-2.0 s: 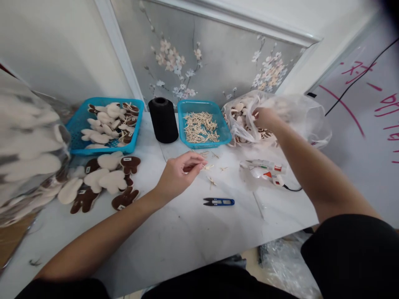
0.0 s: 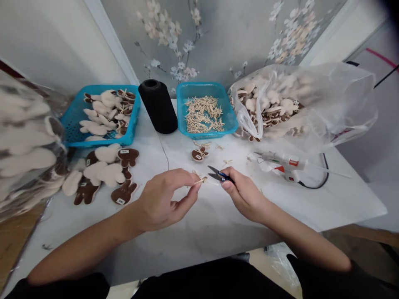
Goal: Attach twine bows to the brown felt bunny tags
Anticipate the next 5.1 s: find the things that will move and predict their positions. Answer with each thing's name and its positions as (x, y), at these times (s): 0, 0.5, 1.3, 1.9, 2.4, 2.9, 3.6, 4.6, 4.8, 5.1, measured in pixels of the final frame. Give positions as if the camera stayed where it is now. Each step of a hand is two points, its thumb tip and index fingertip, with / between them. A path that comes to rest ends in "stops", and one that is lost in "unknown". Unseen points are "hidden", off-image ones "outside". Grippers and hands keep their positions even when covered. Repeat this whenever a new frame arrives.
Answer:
blue thread snips: (221, 175) (214, 184) (213, 181) (214, 183) (213, 181) (211, 180) (212, 180) (227, 196) stops
small twine bow: (228, 162) (228, 162) (228, 162) (228, 162) (228, 162) (228, 162) (228, 162) (222, 149) (221, 147) (219, 143)
left hand: (198, 185)/(201, 187) (200, 189)/(200, 199) (201, 188)/(208, 187) (200, 185)/(204, 188) (200, 181)/(200, 188) (200, 179)/(199, 186) (201, 181)/(202, 186) (226, 163)/(227, 163) (220, 167)/(224, 167) (204, 174)/(211, 169)
right hand: (222, 182)/(220, 182) (218, 191)/(217, 192) (218, 186)/(221, 197) (214, 181)/(217, 195) (215, 182)/(217, 196) (215, 181)/(217, 195) (217, 180)/(220, 194) (227, 200)/(226, 181) (239, 164)/(233, 157) (222, 148)/(217, 144)

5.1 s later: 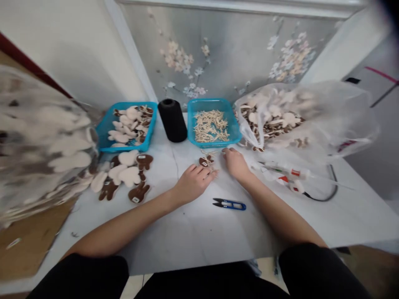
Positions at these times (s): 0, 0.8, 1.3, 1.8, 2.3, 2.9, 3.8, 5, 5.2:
blue thread snips: (229, 204) (219, 205) (242, 191) (238, 190) stops
brown felt bunny tag: (138, 193) (175, 205) (188, 203) (186, 201) (185, 203) (187, 202) (188, 202) (158, 196) (153, 201)
small twine bow: (224, 151) (220, 160) stops
black thread spool: (173, 120) (173, 120) (173, 120) (173, 120) (173, 120) (173, 120) (170, 132) (167, 125) (167, 125)
left hand: (208, 178)/(215, 174) (177, 211)/(177, 202) (186, 208)/(187, 197) (183, 211)/(191, 203) (178, 214)/(185, 206) (172, 145)/(171, 144) (173, 156)/(177, 156) (160, 219)/(168, 214) (153, 224)/(163, 219)
right hand: (226, 155)/(222, 152) (198, 213)/(193, 202) (209, 202)/(204, 195) (196, 210)/(191, 207) (197, 205)/(193, 210) (202, 207)/(193, 209) (202, 206)/(195, 209) (173, 197)/(171, 201) (170, 199)/(168, 204)

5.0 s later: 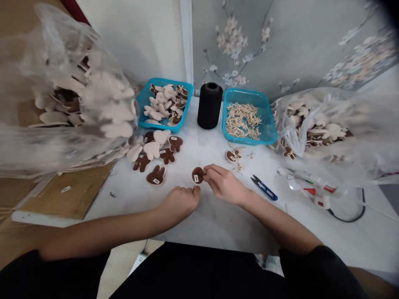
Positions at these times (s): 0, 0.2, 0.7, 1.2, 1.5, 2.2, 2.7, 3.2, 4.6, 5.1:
brown felt bunny tag: (199, 175) (193, 179) (194, 179) (192, 179) (190, 189) (199, 189) (203, 176) (200, 182) (207, 178) (207, 177)
left hand: (188, 195)/(193, 193) (184, 199)/(190, 197) (188, 185)/(194, 183) (189, 198)/(193, 199) (191, 177)/(192, 178) (193, 184)/(196, 187) (194, 185)/(198, 187) (197, 192)/(201, 191) (209, 170)/(209, 170) (206, 173)/(202, 173)
right hand: (208, 179)/(205, 183) (203, 181)/(200, 185) (202, 186)/(198, 191) (202, 182)/(200, 188) (202, 190)/(201, 196) (204, 191)/(205, 188) (208, 183)/(212, 182) (207, 188)/(204, 189) (213, 182)/(209, 183) (213, 178)/(212, 179)

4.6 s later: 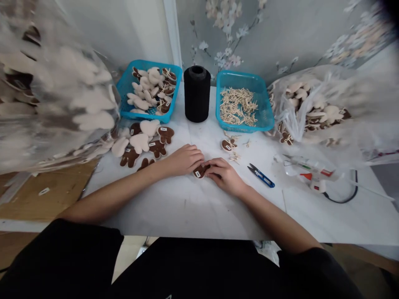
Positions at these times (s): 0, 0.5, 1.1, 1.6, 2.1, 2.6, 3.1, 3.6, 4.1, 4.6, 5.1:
brown felt bunny tag: (201, 170) (202, 169) (203, 169) (202, 169) (202, 158) (201, 150) (206, 175) (206, 171) (203, 171) (202, 169) (231, 171)
left hand: (203, 161)/(203, 162) (199, 165)/(196, 165) (195, 161)/(189, 168) (202, 162)/(188, 164) (198, 163)/(196, 165) (202, 168)/(201, 162) (201, 166)/(201, 170) (205, 174)/(195, 173) (207, 170)/(188, 167) (197, 150)/(190, 145) (220, 155)/(217, 144)
right hand: (208, 173)/(204, 175) (207, 169)/(206, 171) (213, 169)/(211, 172) (209, 168)/(203, 162) (203, 159)/(203, 159) (205, 152)/(208, 155) (211, 172)/(212, 174) (207, 170)/(208, 174) (205, 169)/(207, 172) (205, 168)/(208, 172) (234, 170)/(234, 175)

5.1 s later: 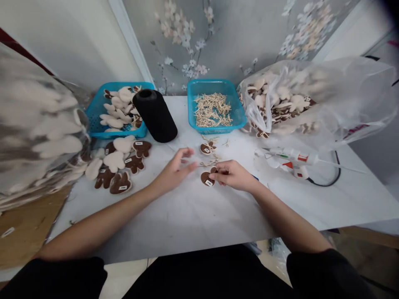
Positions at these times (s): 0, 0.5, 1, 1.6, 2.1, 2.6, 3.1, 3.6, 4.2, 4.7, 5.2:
brown felt bunny tag: (209, 177) (213, 164) (208, 167) (209, 170) (206, 174) (206, 173) (205, 170) (204, 178) (212, 181) (202, 166) (212, 185)
left hand: (196, 162)/(193, 152) (212, 169)/(204, 168) (206, 169)/(201, 174) (206, 170)/(206, 178) (209, 180)/(209, 177) (209, 176)/(207, 177) (206, 171)/(205, 171) (207, 181)/(209, 178) (210, 182)/(211, 181) (201, 167)/(200, 170) (204, 185)/(208, 183)
right hand: (211, 176)/(213, 181) (216, 170)/(213, 164) (208, 172)/(210, 176) (209, 173)/(212, 177) (211, 176)/(212, 181) (208, 176)/(211, 180) (211, 174)/(213, 178) (215, 175)/(212, 179) (219, 173)/(217, 177) (215, 176)/(214, 179) (221, 164)/(218, 163)

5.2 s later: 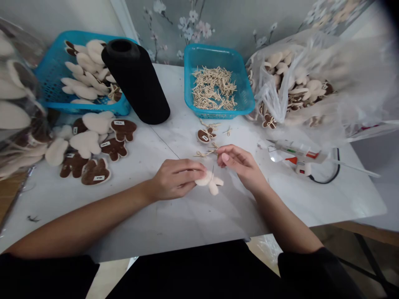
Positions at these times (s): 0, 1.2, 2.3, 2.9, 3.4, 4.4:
brown felt bunny tag: (209, 180) (208, 184) (200, 174) (204, 170) (210, 175) (210, 161)
white hot glue gun: (299, 155) (299, 155) (299, 155) (299, 155) (299, 155) (289, 174)
left hand: (199, 181)/(204, 178) (199, 186)/(200, 184) (207, 176)/(200, 174) (208, 173)/(198, 173) (213, 183)/(209, 181) (208, 167)/(204, 169)
right hand: (222, 157)/(217, 155) (214, 176)/(214, 179) (209, 172)/(205, 172) (213, 167)/(213, 152) (209, 166)/(211, 146) (268, 179)/(272, 181)

